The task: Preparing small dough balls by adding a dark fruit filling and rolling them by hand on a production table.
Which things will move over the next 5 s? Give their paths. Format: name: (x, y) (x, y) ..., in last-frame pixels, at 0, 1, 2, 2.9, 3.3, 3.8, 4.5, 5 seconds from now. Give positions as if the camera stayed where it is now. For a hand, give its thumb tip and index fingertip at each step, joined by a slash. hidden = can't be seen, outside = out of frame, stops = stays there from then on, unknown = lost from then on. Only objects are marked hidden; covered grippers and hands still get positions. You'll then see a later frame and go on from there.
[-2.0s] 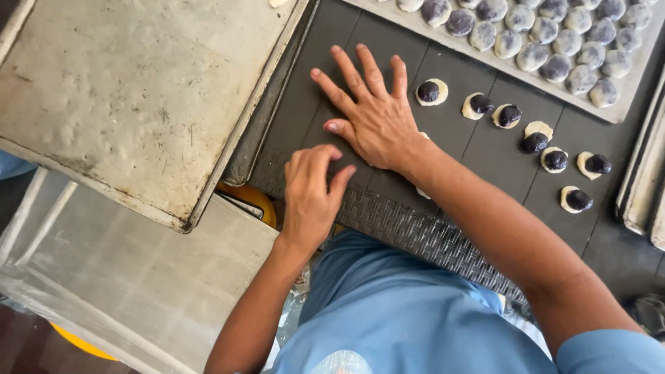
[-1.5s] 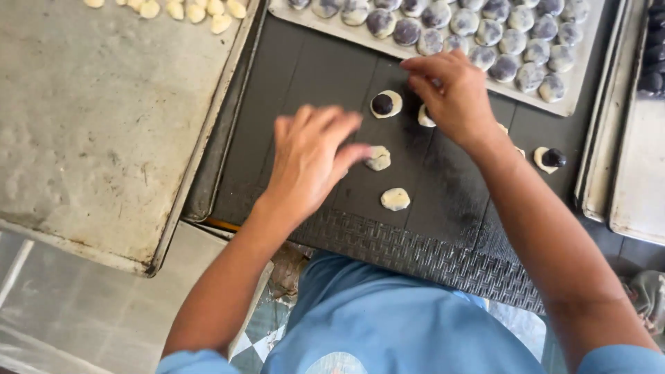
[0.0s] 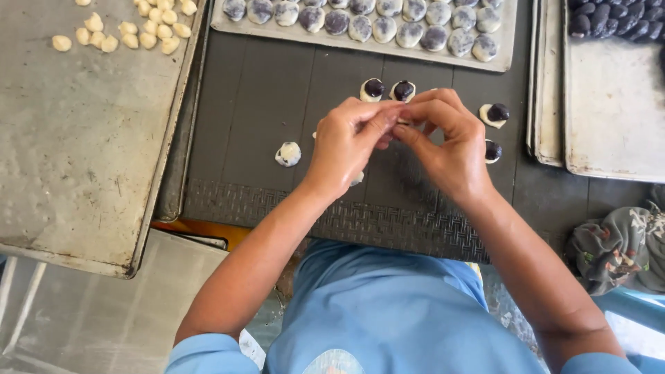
dough piece with dark filling: (401, 122) (411, 153) (399, 153) outside outside outside hidden hidden
left hand: (398, 108)/(401, 100) (403, 156)/(403, 151) (347, 175)/(345, 173) outside outside outside outside outside
right hand: (389, 131)/(401, 113) (413, 157)/(419, 151) (397, 158)/(396, 137) outside outside outside outside outside

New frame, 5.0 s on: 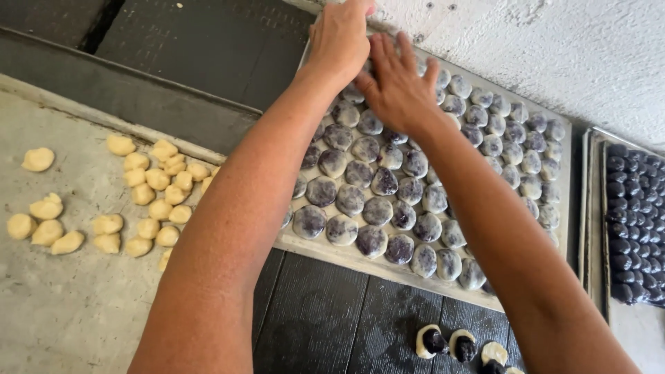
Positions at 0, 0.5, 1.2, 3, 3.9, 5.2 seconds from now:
dough piece with dark filling: (430, 341) (430, 341) (430, 341) (430, 341) (448, 336) outside
left hand: (361, 21)/(371, 6) (356, 61)/(374, 37) outside outside (444, 363)/(451, 362) outside
right hand: (351, 70)/(377, 31) (350, 73)/(388, 32) (340, 347)/(324, 329) unknown

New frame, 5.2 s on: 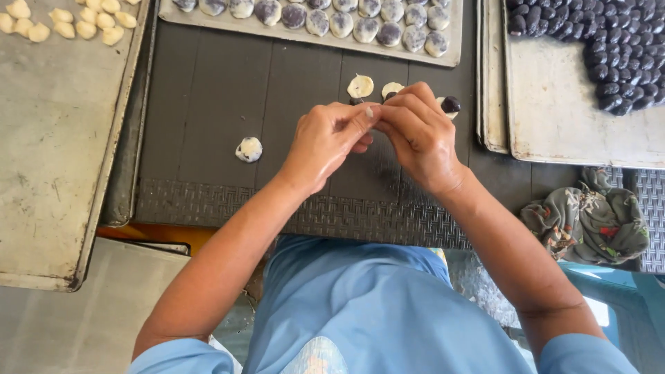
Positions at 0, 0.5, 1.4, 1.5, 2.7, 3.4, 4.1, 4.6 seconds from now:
dough piece with dark filling: (372, 114) (370, 164) (363, 159) stops
dough piece with dark filling: (359, 88) (359, 88) (359, 88) (359, 88) (359, 88) (365, 83) (365, 100) (424, 121)
left hand: (377, 109)/(378, 108) (369, 156)/(376, 145) (356, 166)/(360, 156) (352, 169)/(360, 158) (360, 98)/(358, 84) (366, 91)/(357, 75) (363, 98)/(363, 93) (426, 112)/(418, 110)
right hand: (371, 119)/(373, 111) (367, 164)/(375, 157) (357, 166)/(365, 156) (358, 164)/(368, 161) (385, 69)/(379, 63) (368, 73)/(367, 73) (366, 100)/(369, 89) (407, 126)/(426, 114)

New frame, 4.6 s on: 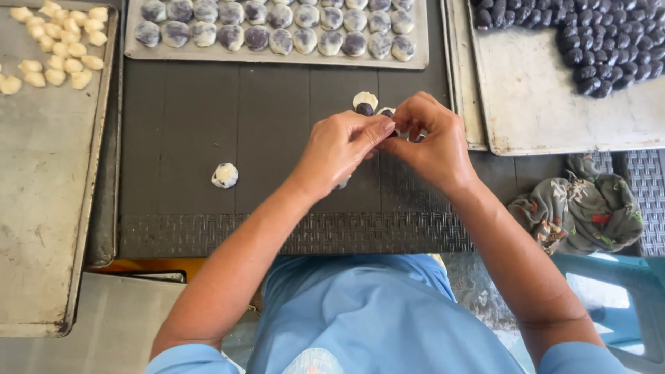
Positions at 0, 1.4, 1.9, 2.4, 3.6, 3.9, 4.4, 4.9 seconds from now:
dough piece with dark filling: (391, 133) (401, 167) (393, 171) (380, 177) (388, 173) stops
dough piece with dark filling: (365, 103) (365, 103) (365, 103) (365, 103) (353, 112) (368, 109) (345, 137) (331, 135)
left hand: (390, 125)/(385, 122) (396, 176)/(398, 164) (390, 173)/(389, 168) (331, 138)/(342, 126) (353, 113)/(357, 100) (367, 100)/(370, 103) (348, 121)/(352, 124) (323, 136)/(320, 103)
right hand: (375, 139)/(392, 126) (393, 174)/(402, 164) (391, 178)/(399, 175) (355, 136)/(350, 93) (355, 120)/(360, 108) (353, 118)/(360, 104) (342, 134)/(348, 130) (332, 132)/(337, 127)

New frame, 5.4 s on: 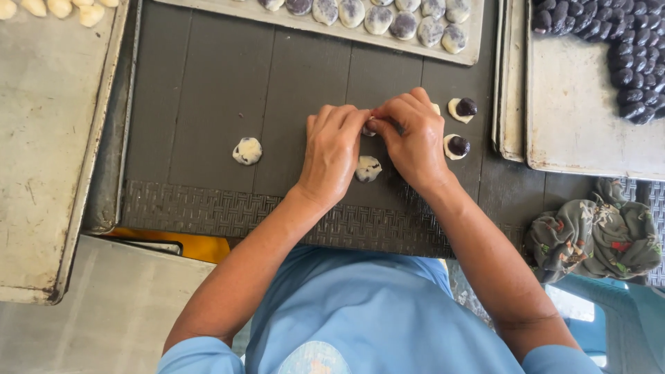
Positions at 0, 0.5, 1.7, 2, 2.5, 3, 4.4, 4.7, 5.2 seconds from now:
dough piece with dark filling: (435, 108) (435, 108) (435, 114) (430, 117) (429, 113) (443, 122) (415, 113) (412, 121) hidden
left hand: (363, 123)/(369, 118) (367, 122)/(364, 121) (425, 117)/(428, 115) (426, 122)/(438, 91) (419, 121)/(427, 111) (452, 106)/(443, 110) (409, 117)/(413, 111) (404, 120)/(408, 113) (367, 103)/(382, 79)
right hand: (365, 121)/(375, 116) (368, 128)/(377, 124) (435, 105)/(442, 100) (435, 116)/(433, 116) (425, 120)/(438, 109) (448, 114)/(449, 107) (412, 118)/(420, 122) (415, 126)/(426, 125) (381, 71)/(386, 23)

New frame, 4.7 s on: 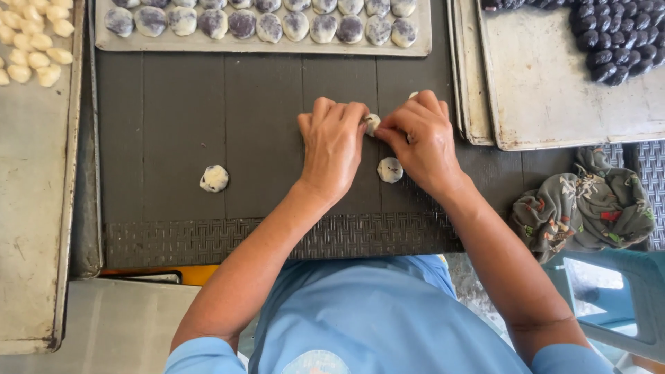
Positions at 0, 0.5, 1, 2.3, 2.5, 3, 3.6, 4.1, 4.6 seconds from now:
dough piece with dark filling: hidden hidden (424, 138) (432, 138) (438, 134) (441, 162) (430, 159) (424, 154) (440, 157)
left hand: (363, 124)/(365, 117) (316, 117)/(325, 92) (413, 143)/(417, 126) (438, 145)/(427, 141) (447, 137)/(442, 125) (434, 154)/(450, 132) (420, 150)/(413, 158) (418, 155)/(417, 144) (409, 142)/(419, 114)
right hand: (376, 128)/(386, 126) (328, 82)/(326, 33) (445, 84)/(442, 73) (422, 153)/(440, 130) (435, 139)/(442, 131) (429, 165)/(443, 156) (427, 167)/(436, 159) (430, 160)/(432, 148) (433, 110)/(448, 61)

